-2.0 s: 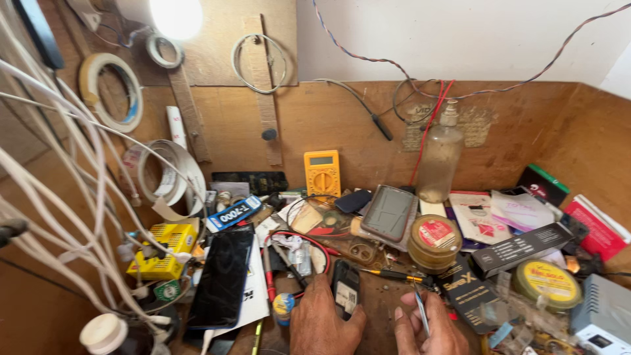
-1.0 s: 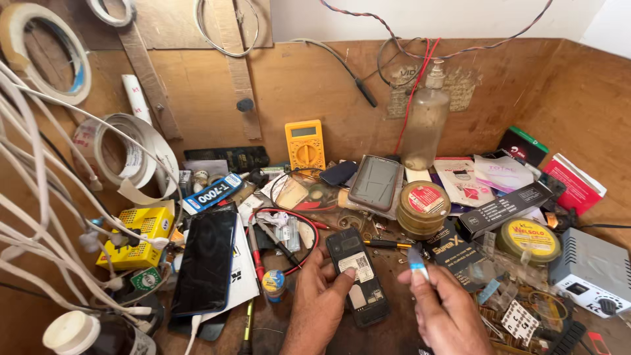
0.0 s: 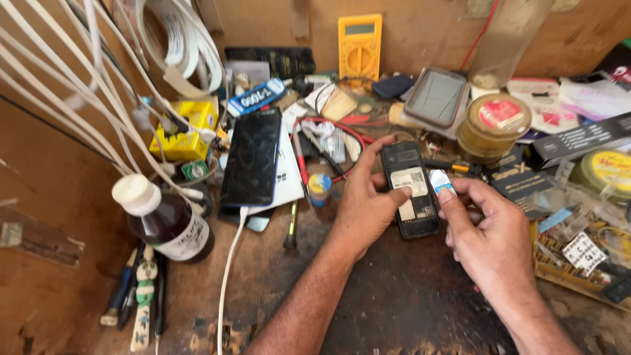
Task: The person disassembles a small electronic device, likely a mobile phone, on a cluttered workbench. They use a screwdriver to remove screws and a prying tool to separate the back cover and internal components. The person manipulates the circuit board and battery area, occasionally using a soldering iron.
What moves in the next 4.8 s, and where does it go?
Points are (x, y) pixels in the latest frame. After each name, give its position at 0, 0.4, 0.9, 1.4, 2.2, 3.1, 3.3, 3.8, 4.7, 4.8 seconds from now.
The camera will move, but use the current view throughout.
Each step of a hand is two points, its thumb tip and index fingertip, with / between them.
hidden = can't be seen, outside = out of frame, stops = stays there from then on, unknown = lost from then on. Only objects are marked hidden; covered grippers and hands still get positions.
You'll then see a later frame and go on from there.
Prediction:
small black phone with its back open: (409, 189) (397, 167) (398, 174) (396, 182) (396, 182) (401, 179) stops
flat metal prying tool with a white and blue label: (446, 193) (434, 177) (432, 187) (434, 193) (434, 193) (431, 192) (430, 184) (436, 181) (439, 192) (439, 190)
left hand: (408, 195)/(391, 140) (394, 166)/(386, 142) (399, 175)/(385, 125) (396, 182)/(384, 135) (397, 183)/(384, 137) (398, 179)/(388, 132) (400, 179)/(388, 132) (400, 178)/(389, 134) (405, 177)/(394, 127) (404, 177)/(395, 127)
right hand: (443, 198)/(442, 191) (433, 169)/(437, 158) (431, 180)/(435, 164) (427, 182)/(431, 165) (428, 181)/(432, 166) (430, 173)/(426, 169) (429, 178)/(427, 168) (429, 173)/(433, 157) stops

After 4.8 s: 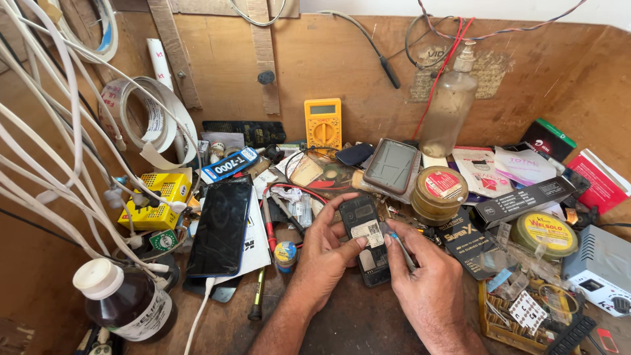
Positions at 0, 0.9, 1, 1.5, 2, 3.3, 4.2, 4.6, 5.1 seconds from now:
small black phone with its back open: (367, 240) (364, 253) (370, 254) (373, 257) (376, 256) (368, 259) (370, 264) stops
flat metal prying tool with a white and blue label: (403, 250) (410, 247) (404, 246) (421, 308) stops
yellow-green precision screwdriver with a black cap: (259, 288) (259, 288) (259, 288) (259, 288) hidden (374, 192) (365, 191) (359, 194) (413, 182)
left hand: (368, 241)/(357, 194) (369, 236)/(351, 207) (368, 240)/(352, 208) (370, 243)/(354, 208) (367, 241)/(343, 203) (366, 229)/(366, 212) (367, 231)/(366, 217) (371, 236)/(361, 224) (366, 235)/(365, 216)
right hand: (389, 241)/(392, 222) (391, 237)/(397, 229) (387, 242)/(391, 229) (276, 331)/(269, 319) (241, 318)/(233, 300) (370, 199)/(388, 156) (354, 201)/(362, 165) (355, 202)/(360, 162) (400, 190)/(439, 144)

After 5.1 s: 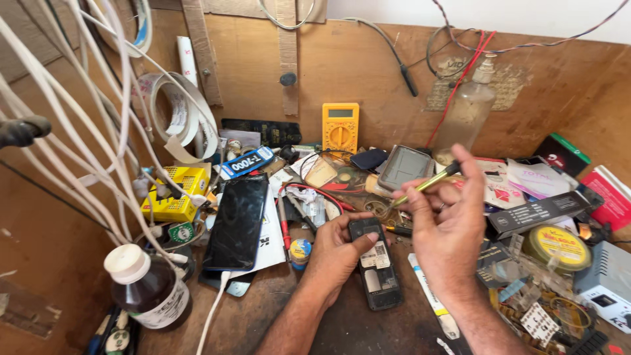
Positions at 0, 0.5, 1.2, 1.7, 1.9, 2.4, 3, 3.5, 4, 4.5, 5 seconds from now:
yellow-green precision screwdriver with a black cap: (426, 184) (407, 193) (410, 198) (400, 196) (396, 200) (388, 213) (396, 198) (397, 204) (401, 201) (399, 205) (405, 199)
right hand: (413, 192)/(454, 148) (399, 201)/(428, 160) (395, 202)/(419, 164) (388, 206)/(412, 169) (385, 195)/(402, 194) (392, 190)/(402, 195) (391, 197)/(402, 170) (395, 190)/(405, 164) (394, 197)/(408, 166) (392, 195)/(408, 164) (400, 198)/(418, 161)

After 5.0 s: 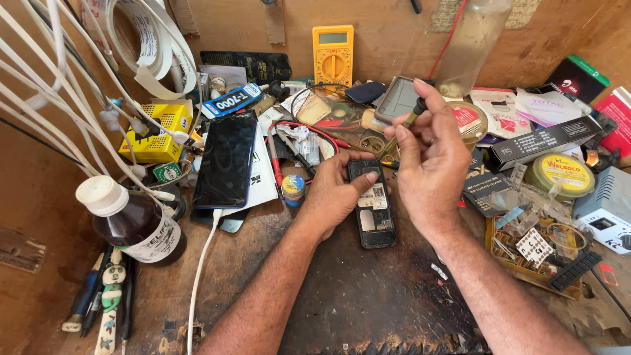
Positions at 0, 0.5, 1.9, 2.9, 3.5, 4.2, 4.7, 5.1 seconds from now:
small black phone with its back open: (372, 202) (369, 188) (365, 166) (368, 164) (366, 163) (366, 167) (360, 166) (360, 166)
yellow-green precision screwdriver with a black cap: (402, 129) (448, 126) (381, 144) (399, 139) (417, 136) (411, 143) (433, 131) (423, 162)
left hand: (376, 176)/(377, 160) (365, 155)/(361, 149) (349, 157)/(358, 134) (350, 154)/(361, 133) (348, 153)/(362, 135) (366, 164)/(364, 139) (367, 178)/(360, 143) (365, 177)/(359, 145)
right hand: (397, 127)/(419, 82) (442, 129)/(487, 86) (372, 155)/(400, 109) (409, 132)/(429, 91) (426, 135)/(444, 100) (405, 144)/(426, 103) (430, 135)/(460, 94) (426, 164)/(451, 123)

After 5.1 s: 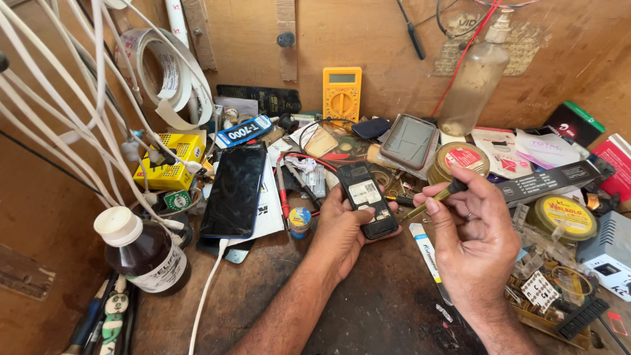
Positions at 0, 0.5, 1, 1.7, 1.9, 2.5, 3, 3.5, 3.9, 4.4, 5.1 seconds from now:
yellow-green precision screwdriver with a black cap: (430, 202) (426, 206) (421, 207) (423, 205) (423, 204) (410, 213) (388, 220) (383, 221) (380, 226) (376, 217) (384, 236)
right hand: (433, 204)/(457, 167) (421, 211)/(446, 175) (413, 216)/(437, 173) (411, 215)/(442, 167) (421, 203)/(436, 161) (407, 219)/(432, 178) (381, 230)/(399, 194) (372, 234)/(390, 191) (377, 233)/(391, 194) (373, 227)/(383, 189) (375, 249)/(383, 230)

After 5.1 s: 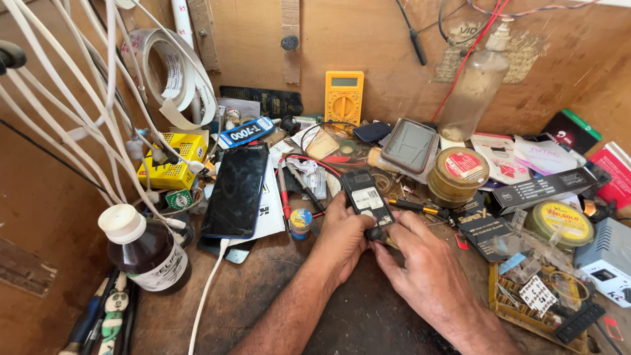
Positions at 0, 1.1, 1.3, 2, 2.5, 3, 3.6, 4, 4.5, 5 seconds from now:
small black phone with its back open: (367, 203) (371, 203) (374, 205) (382, 215) (382, 217) (377, 214) (384, 220) (383, 219) (382, 218) (386, 224)
flat metal prying tool with a white and blue label: (424, 250) (424, 250) (439, 244) (435, 207) (441, 209) (443, 220) (445, 230) (442, 209) (441, 220) (441, 228)
yellow-green precision screwdriver with a black cap: (386, 238) hidden hidden (494, 253) (494, 253) (494, 253) (494, 253) (494, 253) (494, 253) hidden
left hand: (371, 220)/(367, 187) (371, 198)/(371, 186) (374, 202)/(371, 188) (382, 214)/(365, 174) (382, 215)/(366, 175) (382, 217)/(363, 176) (386, 218)/(369, 177) (384, 219)/(370, 179) (384, 220)/(372, 179) (386, 223)/(376, 181)
right hand: (377, 251)/(384, 232) (432, 231)/(450, 223) (418, 246)/(446, 250) (411, 212)/(411, 199) (407, 207)/(410, 196) (397, 210)/(404, 209) (410, 209)/(409, 208) (405, 205)/(409, 194) (401, 212)/(407, 206) (409, 207)/(409, 208)

